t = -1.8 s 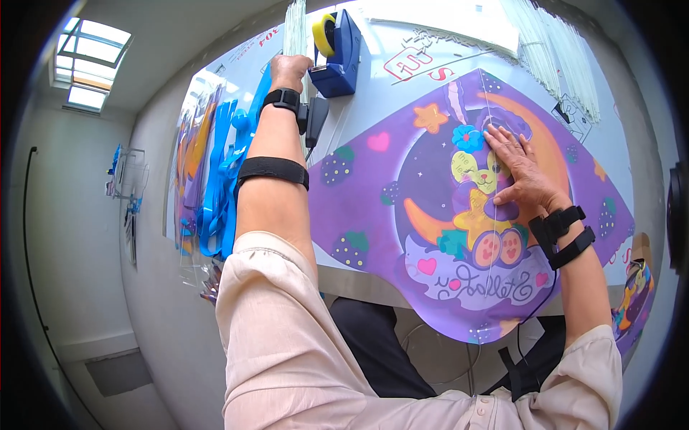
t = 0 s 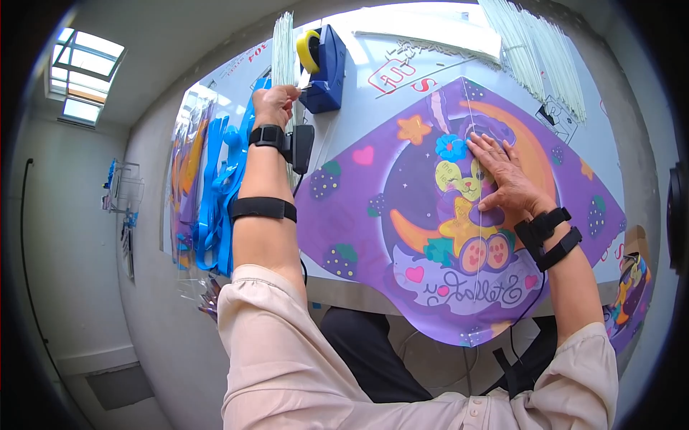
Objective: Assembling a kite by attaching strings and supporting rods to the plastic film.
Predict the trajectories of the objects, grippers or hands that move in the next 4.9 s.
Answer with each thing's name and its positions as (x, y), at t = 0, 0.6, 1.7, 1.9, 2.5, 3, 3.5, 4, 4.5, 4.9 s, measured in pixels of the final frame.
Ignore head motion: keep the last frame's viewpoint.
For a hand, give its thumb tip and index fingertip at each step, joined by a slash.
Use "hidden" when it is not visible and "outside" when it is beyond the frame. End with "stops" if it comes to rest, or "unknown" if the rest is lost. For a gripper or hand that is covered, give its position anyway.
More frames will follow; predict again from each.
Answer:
thin white kite rod: (478, 188) (478, 188) (478, 188) (478, 188) (478, 188) (478, 188) (469, 209) stops
short piece of clear tape: (298, 92) (384, 84) hidden hidden hidden hidden (467, 293) stops
left hand: (297, 90)/(294, 90) (384, 88)/(366, 78) (449, 83)/(449, 78) (448, 81)/(442, 73) (453, 77)/(430, 56) (460, 208)/(458, 206) (466, 287)/(464, 289) stops

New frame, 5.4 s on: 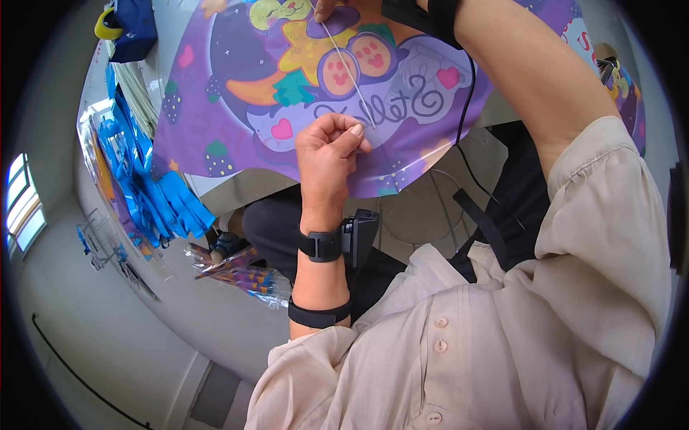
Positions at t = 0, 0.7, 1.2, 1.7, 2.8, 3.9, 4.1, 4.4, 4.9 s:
thin white kite rod: (325, 27) (311, 32) (310, 30) (309, 30) (306, 28) (287, 7) stops
short piece of clear tape: (367, 128) (348, 128) (355, 122) (361, 120) (361, 116) hidden hidden hidden hidden
left hand: (365, 123)/(366, 121) (333, 124)/(333, 124) (343, 118)/(341, 117) (355, 115)/(354, 116) (355, 111)/(347, 115) (143, 111)/(146, 112) (121, 99)/(124, 100) (141, 147)/(143, 150) (194, 204)/(190, 204)
right hand: (335, 13)/outside (347, 108)/(333, 85) (350, 108)/(334, 84) (349, 103)/(333, 84) (350, 96)/(333, 85) (368, 109)/(346, 58) (368, 115)/(342, 61) (371, 105)/(348, 52) (373, 94)/(352, 50)

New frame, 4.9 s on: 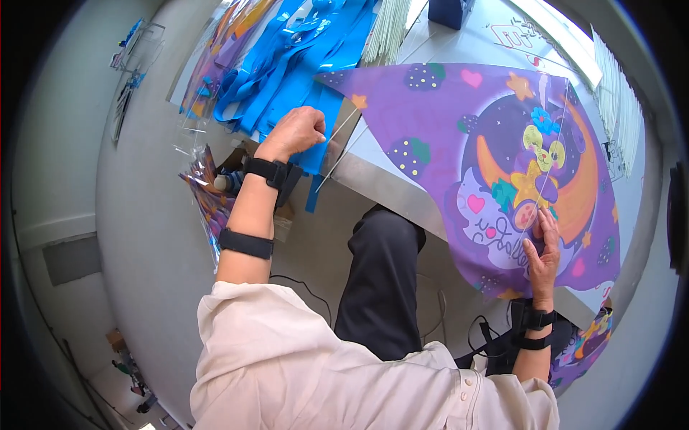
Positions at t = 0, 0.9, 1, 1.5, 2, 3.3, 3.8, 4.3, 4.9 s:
long strip of clear tape: hidden hidden hidden outside (414, 35) (396, 105) (440, 111) (563, 187) (558, 192)
left hand: (321, 138)/(318, 134) outside outside outside (381, 89)/(379, 93) unknown
right hand: (525, 240)/(541, 211) (524, 244)/(542, 215) (525, 244)/(543, 216) (521, 244)/(538, 214) (525, 82)/(508, 77) outside outside (622, 80)/(626, 92) (618, 118)/(619, 127)

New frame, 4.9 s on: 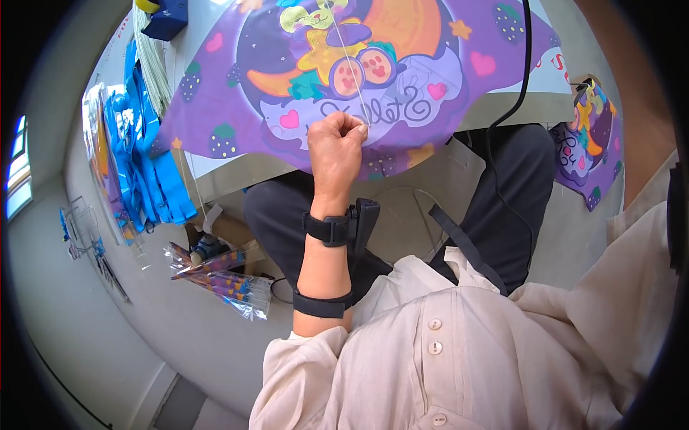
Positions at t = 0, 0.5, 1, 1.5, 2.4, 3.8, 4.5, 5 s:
long strip of clear tape: (338, 30) (338, 30) (332, 17) (336, 16) (338, 21) (336, 22) (337, 27) (332, 17)
left hand: (363, 128)/(364, 130) (365, 123)/(361, 125) (369, 130)/(353, 134) (379, 136)/(360, 139) (379, 140)/(360, 142) (379, 137)/(361, 139) (375, 136)/(359, 134) (351, 124)/(349, 122)

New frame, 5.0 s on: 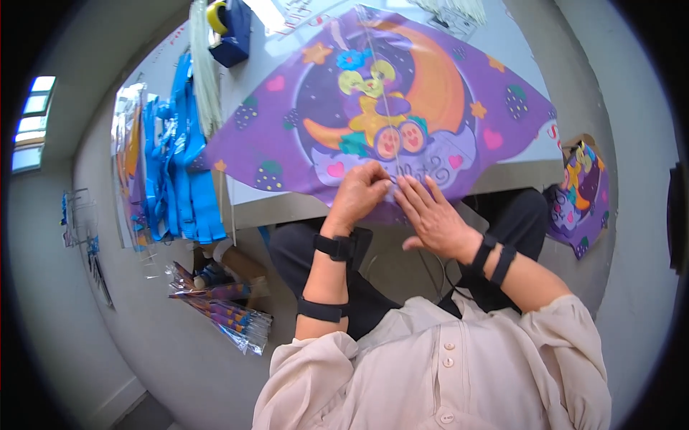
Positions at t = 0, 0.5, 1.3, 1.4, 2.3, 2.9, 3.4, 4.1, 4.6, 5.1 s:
purple cartoon kite film: (379, 111) (379, 111) (379, 111) (379, 111) (382, 120) (381, 121) (379, 129) (383, 124) stops
thin white kite rod: (383, 88) (383, 88) (383, 88) (383, 88) (384, 98) (383, 99) (381, 105) (385, 102) stops
short piece of clear tape: hidden hidden (220, 54) (223, 62) (361, 9) (361, 13) (361, 12) (363, 5) outside outside
left hand: (386, 182)/(384, 181) (206, 48)/(208, 50) (217, 56)/(214, 58) (222, 62)/(217, 67) (359, 7)/(357, 6) (356, 11)/(357, 9) (344, 11)/(340, 10) (363, 5)/(361, 5) (361, 3)/outside (359, 1)/outside
right hand: (407, 245)/(401, 190) (377, 141)/(385, 130) (374, 124)/(378, 115) (372, 126)/(376, 116) (372, 20)/(372, 19) (365, 26)/(364, 16) (373, 12)/(376, 7) (362, 4)/(362, 5) outside outside

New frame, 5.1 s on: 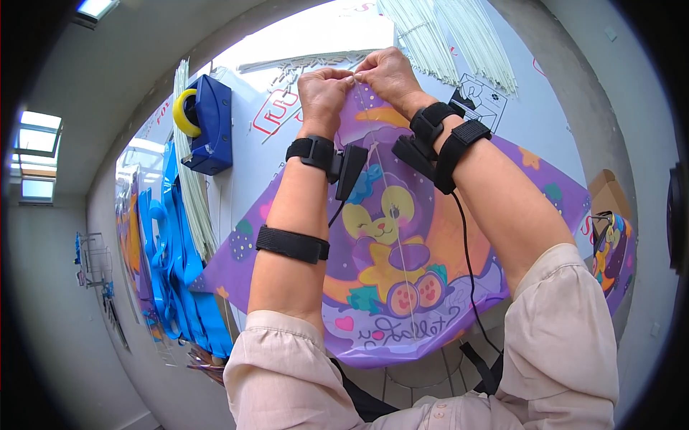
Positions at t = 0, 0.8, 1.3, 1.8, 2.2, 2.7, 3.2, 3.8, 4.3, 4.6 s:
purple cartoon kite film: (392, 253) (393, 264) (402, 286) (414, 98) (352, 128) (379, 166) stops
thin white kite rod: (395, 220) (396, 231) (394, 219) (393, 203) (391, 186) (381, 183) hidden hidden hidden hidden
left hand: (352, 78)/(352, 73) (352, 79)/(355, 83) (315, 178)/(318, 164) unknown
right hand: (355, 71)/(355, 72) (351, 75)/(355, 81) (464, 142)/(460, 131) unknown

